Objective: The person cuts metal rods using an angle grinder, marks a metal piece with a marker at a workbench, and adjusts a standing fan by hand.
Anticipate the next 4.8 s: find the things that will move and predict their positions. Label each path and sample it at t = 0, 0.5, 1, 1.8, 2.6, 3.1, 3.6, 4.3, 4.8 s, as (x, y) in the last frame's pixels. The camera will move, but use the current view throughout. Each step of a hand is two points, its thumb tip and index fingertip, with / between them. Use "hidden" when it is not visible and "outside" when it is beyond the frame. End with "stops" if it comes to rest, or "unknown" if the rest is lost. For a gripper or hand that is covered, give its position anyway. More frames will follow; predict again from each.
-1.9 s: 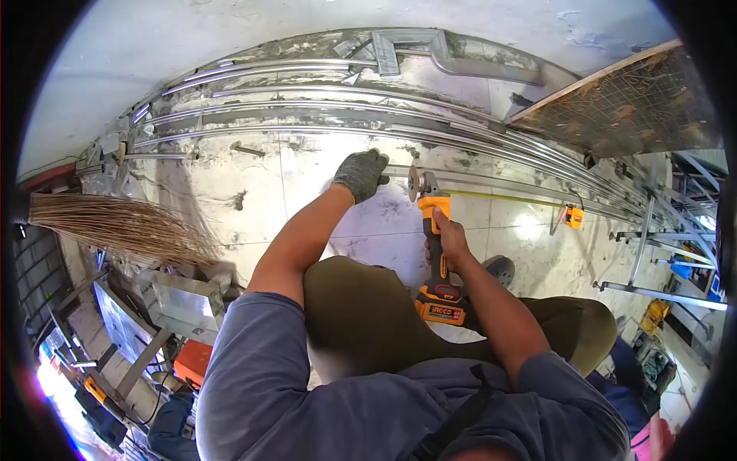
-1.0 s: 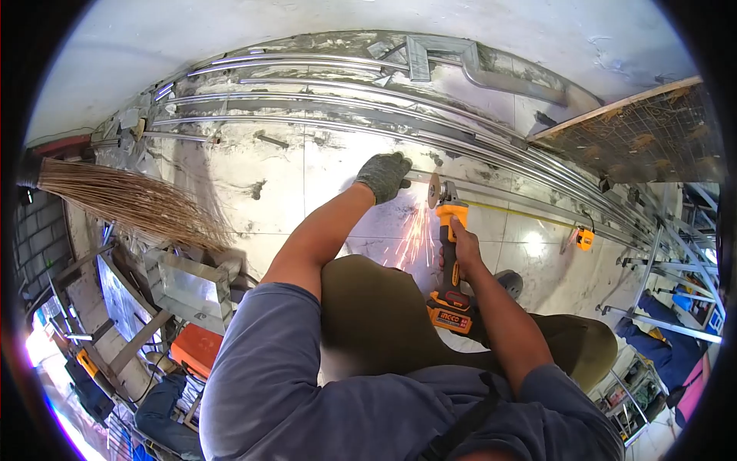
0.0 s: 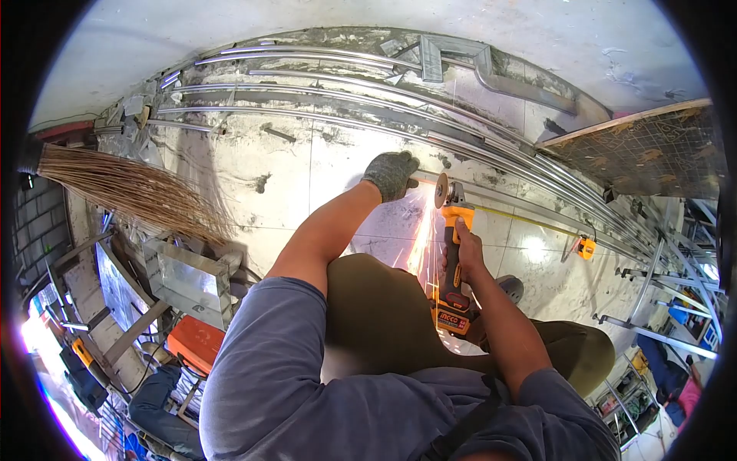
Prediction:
right hand: (461, 218)/(450, 239) (461, 215)/(451, 235) (464, 204)/(452, 228) (461, 215)/(450, 239) (460, 215)/(448, 236) (460, 216)/(449, 236) (464, 202)/(454, 226) stops

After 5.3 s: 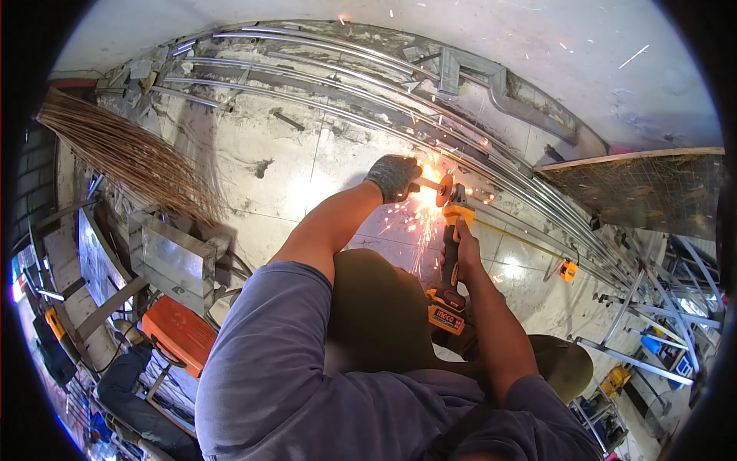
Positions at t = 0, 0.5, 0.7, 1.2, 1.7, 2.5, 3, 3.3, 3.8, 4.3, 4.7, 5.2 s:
orange cordless angle grinder: (451, 255) (452, 254) (452, 253) (458, 244) (485, 258) (451, 262) stops
long metal angle bar: (507, 218) (506, 217) (506, 217) (508, 217) (520, 225) (509, 220) (509, 220) (510, 220) (512, 220) (512, 220) (513, 221) (516, 215)
right hand: (462, 217)/(449, 238) (462, 216)/(449, 237) (462, 216)/(449, 237) (474, 206)/(459, 226) (504, 219)/(484, 238) (461, 223)/(449, 245) (459, 222)/(448, 243) (458, 223)/(447, 245) stops

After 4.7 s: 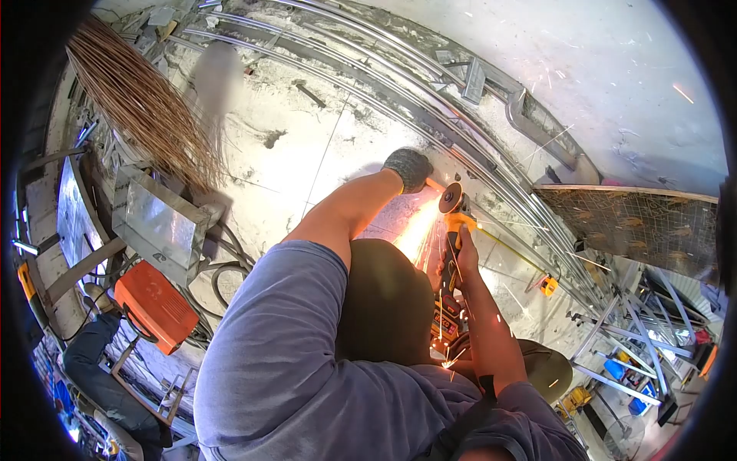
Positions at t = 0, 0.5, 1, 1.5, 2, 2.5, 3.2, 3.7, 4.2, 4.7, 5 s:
orange cordless angle grinder: (451, 263) (449, 264) (545, 290) (544, 302) (511, 267) (504, 265) (477, 260) (509, 446) outside outside outside
orange tape measure with yellow blade: (548, 285) (548, 285) (548, 285) (548, 285) (548, 285) (548, 285) (548, 289) (581, 360) hidden outside outside
short metal angle piece: hidden (433, 180) (436, 172) (486, 213) (553, 279) (542, 281) (518, 269) outside outside outside outside
left hand: (420, 179)/(420, 176) (422, 182)/(420, 175) (426, 200)/(436, 183) (442, 207)/(426, 185) (551, 293)/(536, 291) (535, 300)/(529, 299) (511, 300)/(499, 295) outside outside outside outside
right hand: (466, 224)/(448, 241) (463, 229)/(448, 246) (579, 261)/(554, 276) (585, 306)/(580, 296) (566, 269)/(543, 266) (579, 280)/(575, 276) (543, 289)/(548, 281) (569, 363)/(570, 353) outside outside outside

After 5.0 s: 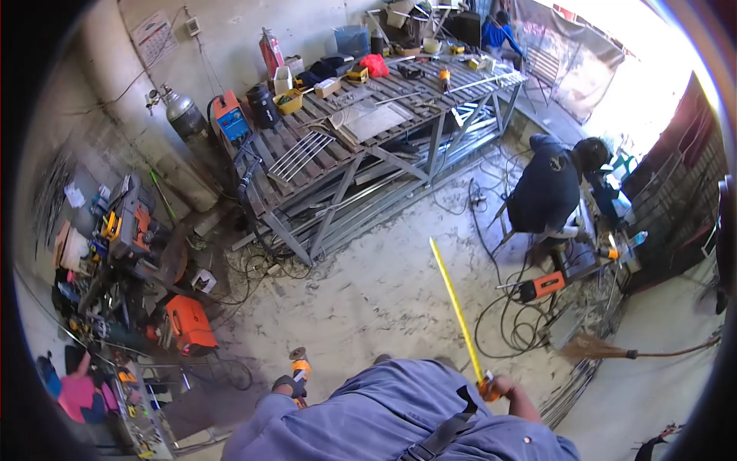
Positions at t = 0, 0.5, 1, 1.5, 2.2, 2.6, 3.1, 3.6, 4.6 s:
orange cordless angle grinder: (298, 376) (330, 284) (365, 148) (376, 111) stops
orange tape measure with yellow blade: (488, 388) (473, 282) (471, 178) (455, 125) (421, 74) (418, 76) (418, 74) (413, 64) (413, 64)
short metal angle piece: (399, 328) (332, 286) (367, 153) (377, 114) (379, 110) (371, 88) (365, 69) (349, 61) (363, 61)
white marker pen: hidden hidden hidden hidden hidden hidden hidden (371, 94) (377, 55)
left hand: (302, 394)/(293, 389) (334, 299)/(325, 294) (366, 158)/(360, 154) (371, 116)/(368, 115) (375, 111)/(369, 109) (377, 86)/(372, 91) (371, 71)/(371, 74) (356, 62)/(356, 65) (371, 62)/(370, 64)
right hand: (485, 391)/(480, 388) (470, 277)/(466, 277) (462, 181)/(462, 182) (454, 130)/(462, 132) (421, 82)/(430, 82) (419, 84)/(423, 80) (417, 84)/(419, 78) (372, 98)/(369, 105) (375, 51)/(375, 58)

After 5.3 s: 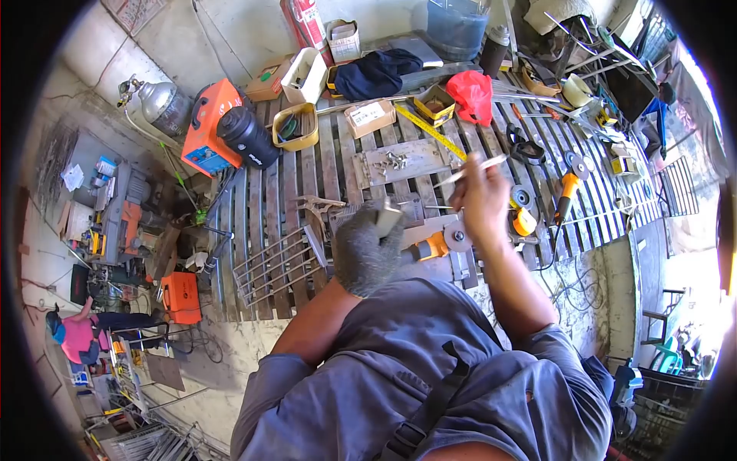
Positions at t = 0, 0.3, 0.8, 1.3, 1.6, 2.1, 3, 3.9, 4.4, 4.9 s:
short metal angle piece: (387, 220) (367, 217) (370, 226) (334, 249) (333, 268) (339, 239) (382, 199) (421, 178) (393, 138) (399, 139)
white marker pen: (470, 171) (430, 196) (410, 203) hidden hidden hidden (561, 310) (535, 209) (508, 167) (506, 153)
bent steel plate: (405, 211) (405, 211) (405, 211) (405, 211) (405, 211) (405, 211) (405, 211) (462, 190) (439, 201) (426, 194)
left hand: (401, 216)/(392, 217) (392, 214)/(378, 212) (386, 219)/(377, 209) (347, 251)/(338, 248) (344, 270)/(339, 273) (352, 242)/(341, 243) (383, 224)/(378, 201) (431, 191)/(433, 190) (378, 170)/(384, 150) (356, 175)/(385, 151)
right hand: (467, 158)/(462, 176) (449, 194)/(448, 185) (433, 199)/(432, 190) (454, 205)/(447, 190) (474, 215)/(456, 204) (505, 239)/(498, 233) (543, 330)/(543, 319) (498, 199)/(516, 195) (468, 180)/(485, 169) (455, 163)/(477, 159)

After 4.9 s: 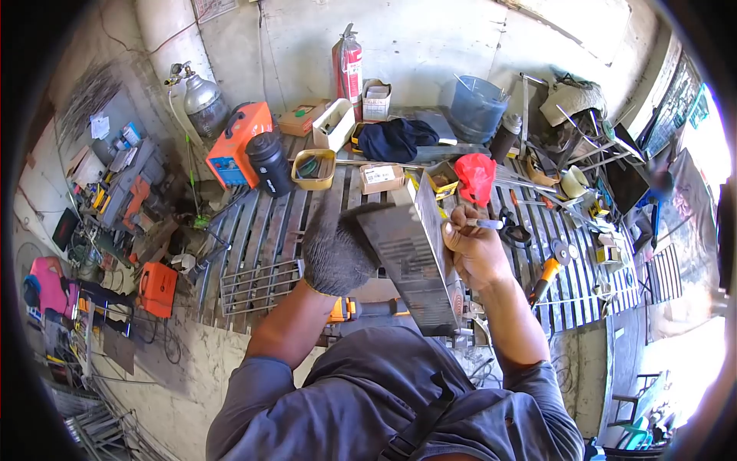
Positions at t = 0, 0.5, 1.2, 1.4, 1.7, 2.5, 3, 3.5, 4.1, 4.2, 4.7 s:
short metal angle piece: (403, 196) hidden hidden hidden hidden (391, 214) (390, 214) (387, 213) (387, 213) (388, 213) hidden
white marker pen: (484, 224) (481, 232) (469, 230) (517, 204) (514, 205) (495, 207) (499, 205) (493, 201) (491, 200) (491, 199) (527, 203)
bent steel plate: (415, 256) (408, 249) (396, 252) (387, 259) (388, 264) (392, 285) (389, 286) (389, 286) (390, 287) (390, 287) (383, 265)
left hand: (367, 214)/(391, 203) (398, 249)/(398, 213) (393, 244)/(392, 207) (389, 248)/(388, 214) (381, 255)/(385, 217) (382, 273)/(388, 241) (380, 272)/(388, 239) (376, 270)/(382, 233) (377, 274)/(385, 237) (377, 275)/(385, 237) (388, 265)/(386, 231)
right hand: (442, 225)/(460, 225) (435, 224)/(456, 227) (453, 210)/(456, 212) (539, 193)/(482, 194) (496, 209)/(480, 190) (468, 219)/(458, 197) (472, 219)/(457, 199) (465, 217)/(452, 198) (461, 213)/(452, 197) (460, 211)/(455, 196) (493, 208)/(485, 191)

